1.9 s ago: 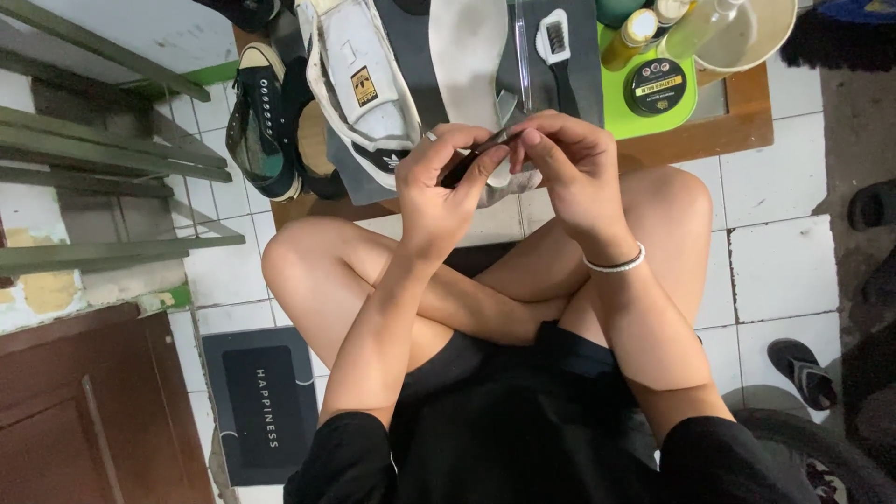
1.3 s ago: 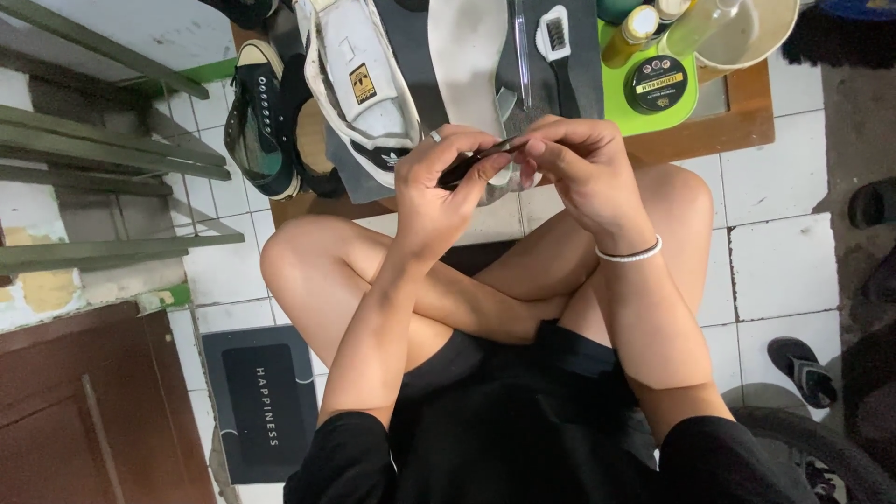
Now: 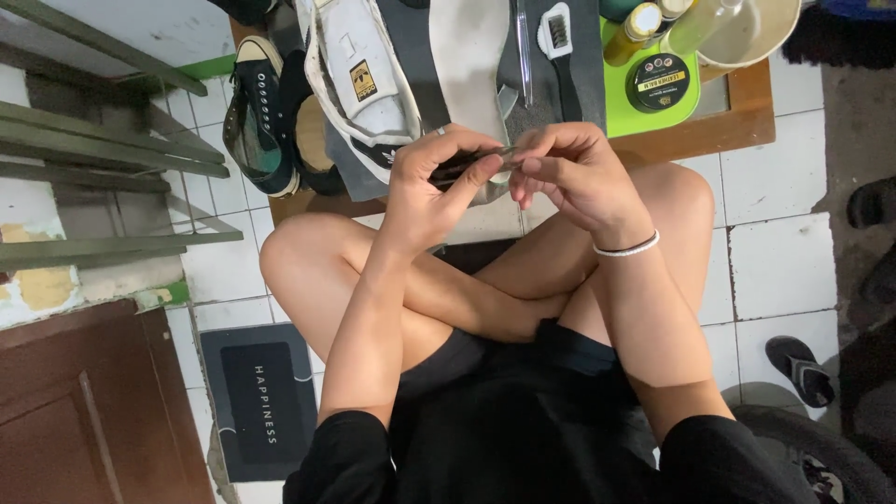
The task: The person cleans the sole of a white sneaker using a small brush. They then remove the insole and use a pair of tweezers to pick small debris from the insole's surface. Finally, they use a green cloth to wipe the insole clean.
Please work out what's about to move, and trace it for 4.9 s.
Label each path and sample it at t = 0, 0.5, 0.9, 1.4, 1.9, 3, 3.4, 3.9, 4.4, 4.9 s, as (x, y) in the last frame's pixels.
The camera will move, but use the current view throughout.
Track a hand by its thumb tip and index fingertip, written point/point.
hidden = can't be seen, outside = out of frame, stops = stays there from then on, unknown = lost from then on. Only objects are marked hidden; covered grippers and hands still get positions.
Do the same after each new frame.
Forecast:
black thread snips: (469, 164) (470, 158) (457, 144) (493, 140) (647, 80) (682, 73) (668, 76) (539, 93) (505, 65) (501, 87)
small translucent blade cap: (507, 99) (507, 99) (507, 99) (507, 99) (507, 99) hidden hidden (341, 48) (356, 51) (424, 63)
left hand: (500, 157)/(502, 153) (500, 148)/(502, 148) (478, 133)/(483, 133) (493, 139)/(483, 138) (455, 127)/(456, 128) (499, 112)/(493, 114) (509, 82)/(506, 86) (345, 66)/(334, 34) (365, 63)/(337, 29) (407, 77)/(392, 39)
right hand: (529, 162)/(526, 166) (516, 159)/(520, 158) (542, 131)/(531, 132) (483, 178)/(489, 122) (627, 84)/(639, 56) (663, 71)/(682, 48) (650, 77)/(661, 54) (520, 95)/(515, 76) (484, 71)/(482, 52) (498, 91)/(507, 62)

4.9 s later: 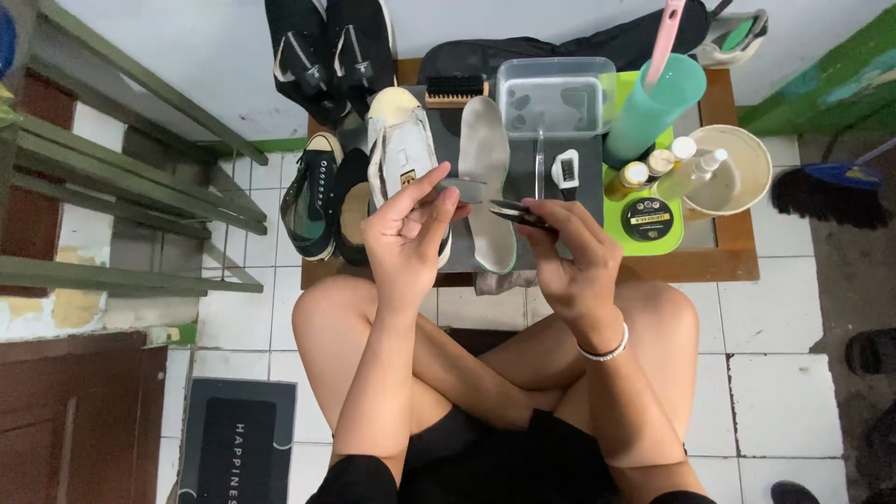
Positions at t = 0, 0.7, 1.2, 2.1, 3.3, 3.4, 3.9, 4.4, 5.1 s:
black thread snips: (521, 214) (510, 211) (515, 223) (526, 209) (574, 236) stops
small translucent blade cap: (466, 190) (460, 194) (484, 212) (515, 190) hidden hidden hidden hidden (491, 183)
green and white insole: (486, 175) (486, 175) (486, 175) (489, 169) (635, 153) (635, 153) (606, 154) (572, 160) (347, 96)
left hand: (452, 198)/(446, 171) (450, 202)/(443, 174) (481, 219)/(478, 189) (488, 248)/(486, 229) (477, 247)/(488, 214) (479, 250)/(486, 212) (481, 236)/(480, 218) (471, 235)/(497, 228) (368, 181)/(396, 150)
right hand: (519, 217)/(527, 200) (515, 215)/(520, 200) (505, 225)/(508, 198) (517, 213)/(528, 215) (612, 190)/(630, 164) (610, 191)/(627, 165) (586, 193)/(603, 167) (556, 213)/(569, 185) (479, 101)/(471, 53)

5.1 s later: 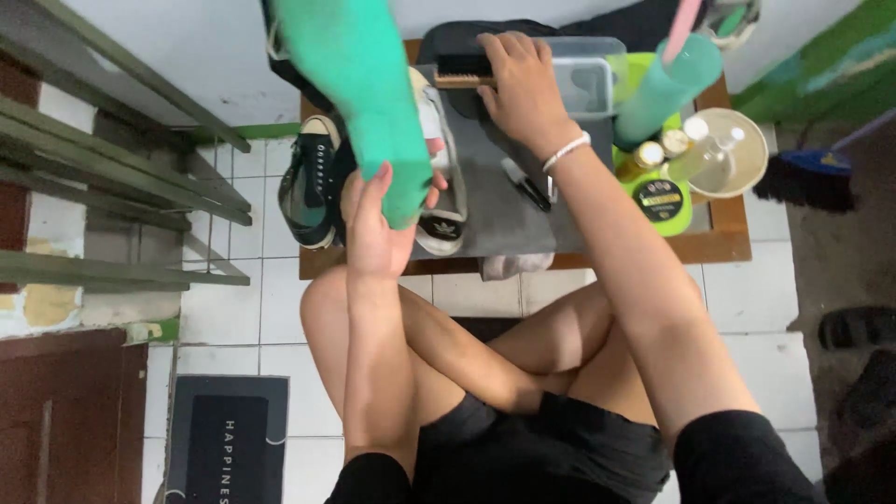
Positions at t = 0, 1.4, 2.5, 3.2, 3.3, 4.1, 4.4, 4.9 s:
green and white insole: (361, 77) (414, 101) (472, 119) (525, 164) (529, 156) (520, 168) (489, 200) (468, 211)
wooden brush with black bristles: (465, 71) (516, 238) (482, 313) (592, 333) (597, 297) (535, 285) (535, 331) (484, 253)
left hand: (386, 167)/(413, 135) (432, 163)/(442, 127) (459, 185)/(503, 165) (499, 204)/(537, 186) (508, 203)/(549, 176) (497, 207)/(505, 169) (497, 201)/(510, 153) (445, 173)/(485, 154)
right hand: (485, 87)/(481, 36) (509, 246)/(531, 228) (477, 298)/(480, 285) (598, 303)/(622, 280) (585, 272)/(630, 250) (520, 290)/(535, 267) (519, 331)/(524, 307) (475, 245)/(474, 225)

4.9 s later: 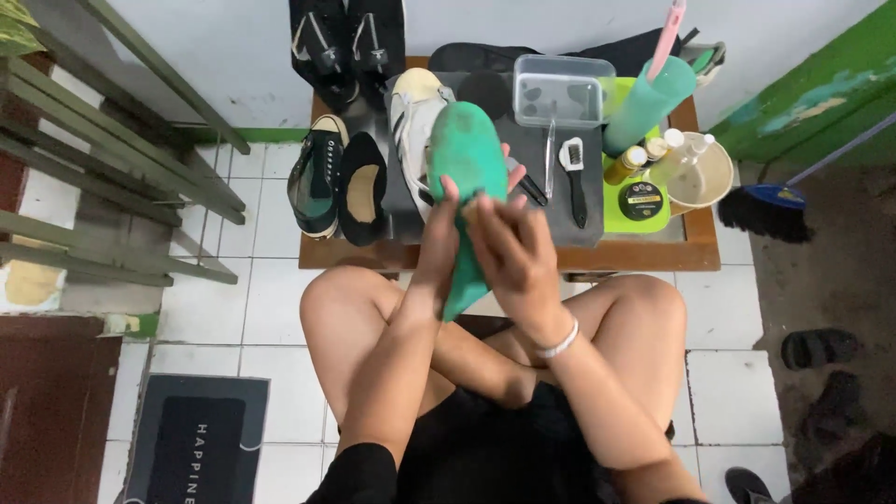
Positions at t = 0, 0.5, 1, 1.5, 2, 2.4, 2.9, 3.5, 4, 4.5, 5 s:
green and white insole: (469, 196) (488, 212) (474, 208) (467, 212) (463, 198) (458, 201) (489, 214) (446, 188) (400, 175) (414, 193) (431, 178)
wooden brush with black bristles: (487, 224) (575, 178) (496, 269) (468, 226) (533, 185) (468, 294) (584, 231) (468, 251) (531, 223) (482, 162) (502, 165)
left hand: (452, 156)/(488, 146) (450, 176)/(518, 184) (440, 167)/(498, 171) (432, 176)/(470, 173) (416, 158)/(466, 148) (418, 163)/(460, 142) (479, 189)/(481, 166) (396, 162)/(448, 140) (353, 155)/(381, 112) (381, 152)/(396, 143) (425, 157)/(378, 130)
right hand: (475, 224)/(478, 202) (551, 173)/(585, 130) (479, 266)/(479, 241) (456, 220)/(454, 199) (517, 183)/(541, 150) (464, 290)/(472, 265) (594, 226)/(613, 196) (463, 268)/(462, 237) (529, 216)/(541, 203) (479, 165)/(491, 144) (474, 243)/(484, 240)

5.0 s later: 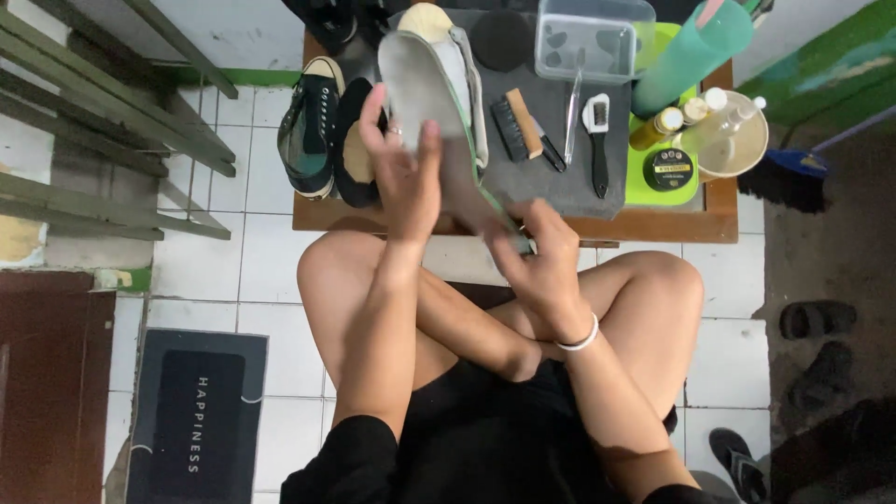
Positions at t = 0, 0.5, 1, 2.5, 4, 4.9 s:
green and white insole: (445, 147) (437, 132) (459, 136) (450, 155) (387, 263) (366, 214)
wooden brush with black bristles: (517, 126) (517, 126) (517, 126) (517, 126) outside (509, 4)
clear toothbrush: (574, 112) (574, 112) hidden (625, 53) hidden hidden
left hand: (439, 123)/(385, 87) (450, 140)/(458, 99) (402, 123)/(490, 115) (377, 122)/(477, 100) (376, 287)/(415, 208) (361, 249)/(392, 180)
right hand: (492, 221)/(503, 219) (587, 116)/(596, 111) (608, 94)/(608, 89) (623, 68)/(615, 64) (509, 23)/outside outside

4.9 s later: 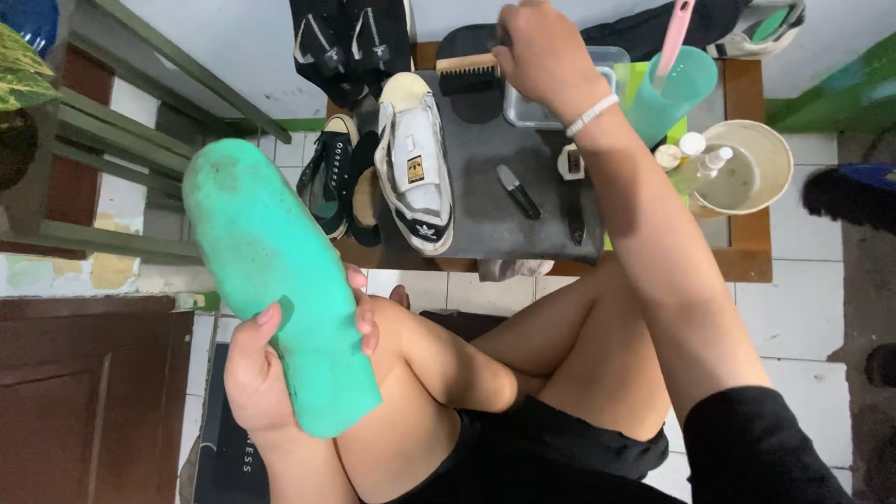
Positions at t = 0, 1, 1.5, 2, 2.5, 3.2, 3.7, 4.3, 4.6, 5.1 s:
green and white insole: (287, 280) (303, 335) (298, 345) (275, 375) (267, 385) (235, 379) (243, 372) (255, 329) (255, 341) (227, 390)
wooden brush with black bristles: (468, 71) (478, 87) (478, 87) (478, 87) (478, 87) (478, 87) (480, 52) (478, 58) (467, 70) (467, 70)
clear toothbrush: hidden (588, 138) (573, 110) (573, 106) (565, 116) (565, 116) (565, 116) (565, 116) (565, 116) (557, 67)
left hand: (274, 312)/(321, 247) (280, 355)/(323, 274) (271, 369)/(333, 286) (233, 391)/(304, 298) (206, 396)/(288, 305) (186, 394)/(251, 318) (223, 398)/(285, 324) (245, 346)/(295, 288) (204, 358)/(282, 298) (197, 415)/(262, 328)
right hand: (501, 49)/(510, 40) (563, 125)/(575, 108) (584, 84)/(588, 82) (591, 78)/(591, 81) (588, 73)/(602, 60) (598, 83)/(596, 81) (446, 85)/(443, 81) (447, 87)/(451, 81) (489, 59)/(492, 56) (574, 74)/(572, 73)

